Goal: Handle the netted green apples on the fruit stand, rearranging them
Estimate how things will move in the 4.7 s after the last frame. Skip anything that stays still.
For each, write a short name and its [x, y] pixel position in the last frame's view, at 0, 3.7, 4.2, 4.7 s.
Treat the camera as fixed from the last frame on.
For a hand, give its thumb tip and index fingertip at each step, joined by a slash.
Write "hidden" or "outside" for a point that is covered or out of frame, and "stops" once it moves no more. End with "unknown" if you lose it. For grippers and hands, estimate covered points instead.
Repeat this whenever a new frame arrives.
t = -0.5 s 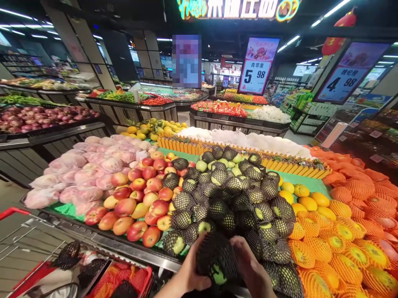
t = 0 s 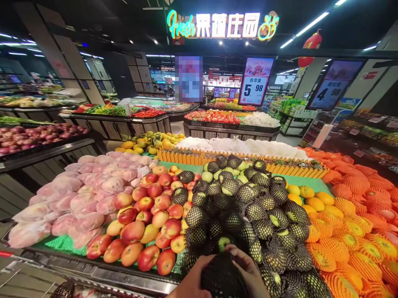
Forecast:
right hand: [234, 264]/[229, 257] [236, 168]/[239, 161] [239, 164]/[243, 156] [254, 202]/[250, 181]

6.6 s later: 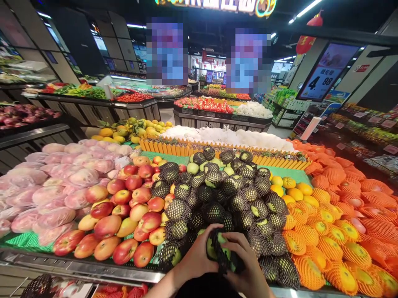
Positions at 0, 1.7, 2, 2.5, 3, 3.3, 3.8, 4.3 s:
green apple: [220, 248] [207, 234] [211, 234] [215, 231] [218, 235] [221, 239] [218, 237] [220, 236]
black foam net sleeve: [223, 250] hidden [224, 238] [221, 232] [220, 234] [222, 238] [217, 232] [223, 236]
left hand: [223, 270]/[222, 226] [202, 228]/[207, 222] [207, 232]/[212, 221] [214, 242]/[217, 220] [211, 245]/[216, 221] [217, 254]/[220, 224] [210, 245]/[213, 222] [219, 256]/[216, 244]

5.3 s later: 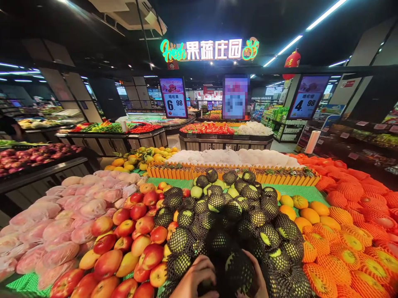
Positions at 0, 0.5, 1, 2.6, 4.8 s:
green apple: [235, 273] [227, 285] [221, 280] [260, 202] [263, 204]
black foam net sleeve: [236, 273] [228, 285] [223, 277] [260, 202] [264, 204]
left hand: outside/[213, 291] outside/[229, 267] [222, 297]/[220, 262] [192, 248]/[198, 239] unknown

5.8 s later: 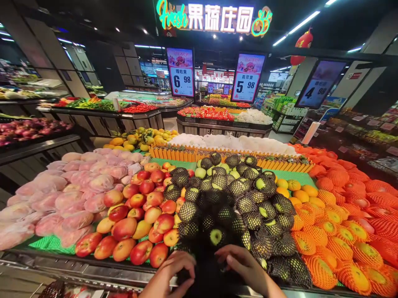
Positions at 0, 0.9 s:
left hand: [191, 284]/[190, 287] [251, 273]/[246, 255]
right hand: [226, 259]/[217, 256] [252, 264]/[250, 263]

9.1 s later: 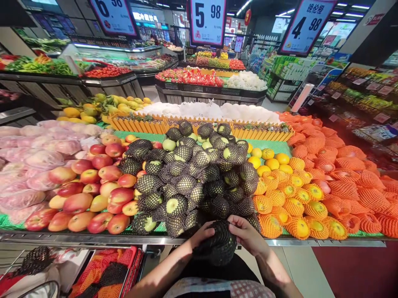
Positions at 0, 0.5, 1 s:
green apple in black foam net: [218, 242] [210, 216] [209, 214]
left hand: [214, 230]/[225, 232] [201, 208]/[206, 201] [198, 205]/[208, 204]
right hand: [228, 226]/[229, 230] [221, 212]/[222, 207] [220, 204]/[217, 201]

